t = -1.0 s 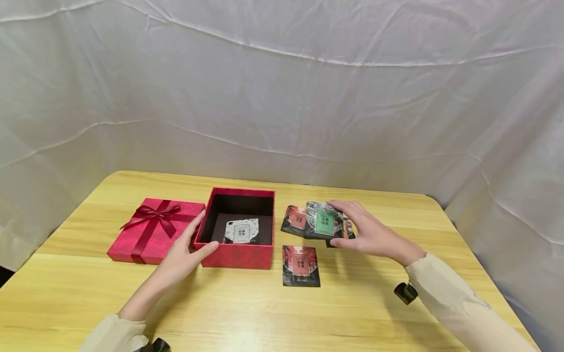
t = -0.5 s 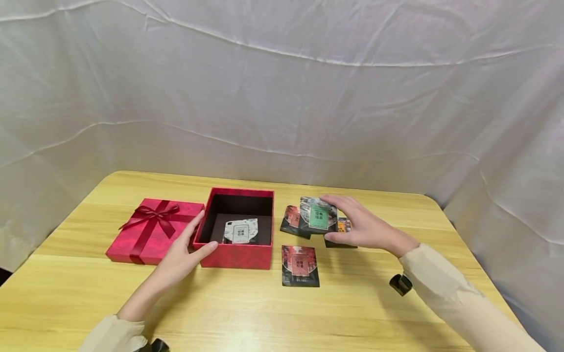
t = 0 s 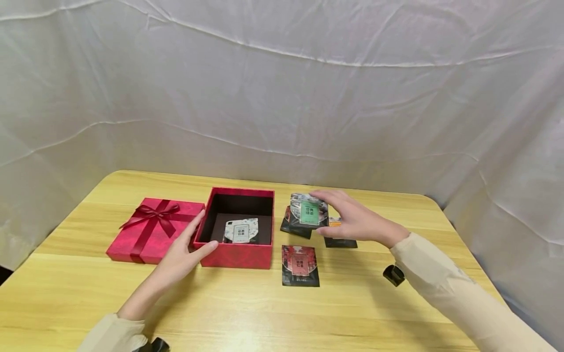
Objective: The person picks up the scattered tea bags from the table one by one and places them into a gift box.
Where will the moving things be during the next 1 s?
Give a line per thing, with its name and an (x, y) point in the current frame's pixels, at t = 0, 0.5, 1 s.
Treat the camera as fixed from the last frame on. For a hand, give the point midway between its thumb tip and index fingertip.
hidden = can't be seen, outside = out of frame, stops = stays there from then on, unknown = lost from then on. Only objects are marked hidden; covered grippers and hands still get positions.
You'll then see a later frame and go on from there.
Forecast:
green-label tea bag: (308, 211) (297, 201) (279, 203)
right hand: (314, 211) (302, 201) (283, 203)

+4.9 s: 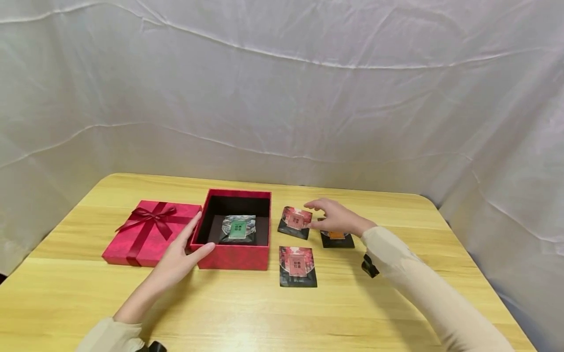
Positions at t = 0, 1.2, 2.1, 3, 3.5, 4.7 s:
orange-label tea bag: (337, 236) (337, 236) (335, 232) (332, 227) (335, 224) (332, 220)
right hand: (308, 215) (340, 230) (339, 232) (336, 228) (338, 225) (334, 223)

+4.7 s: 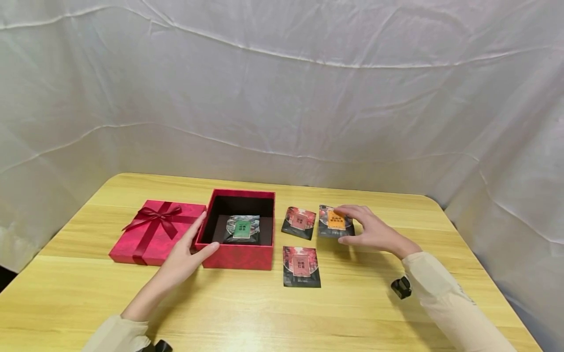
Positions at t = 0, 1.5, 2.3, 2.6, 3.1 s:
orange-label tea bag: (336, 221) (323, 215) (307, 205) (300, 201) (285, 199)
right hand: (338, 224) (325, 218) (310, 209) (302, 205) (289, 202)

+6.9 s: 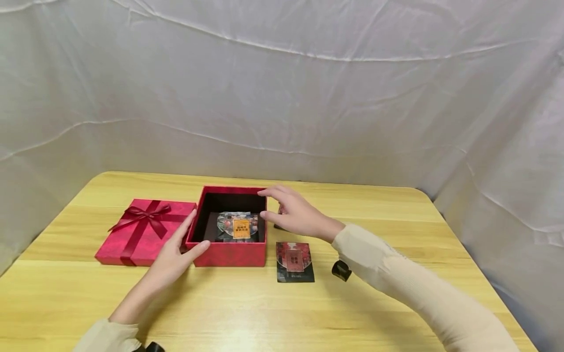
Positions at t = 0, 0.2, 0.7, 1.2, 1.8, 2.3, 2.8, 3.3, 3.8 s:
red-label tea bag: (294, 262) (294, 262) (294, 262) (294, 262) (294, 262) (294, 262) (294, 261) (297, 255) (297, 250)

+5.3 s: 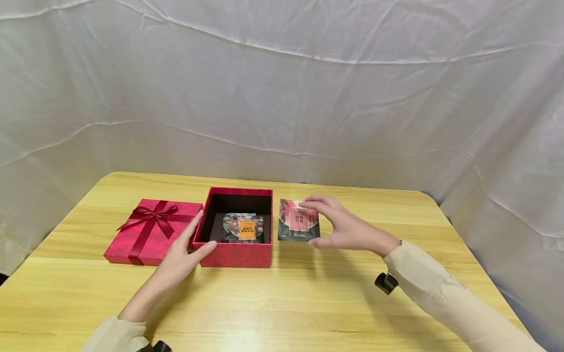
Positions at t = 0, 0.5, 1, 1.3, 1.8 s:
red-label tea bag: (298, 220) (295, 213) (287, 206) (279, 204) (268, 203)
right hand: (306, 225) (302, 217) (294, 209) (286, 207) (276, 203)

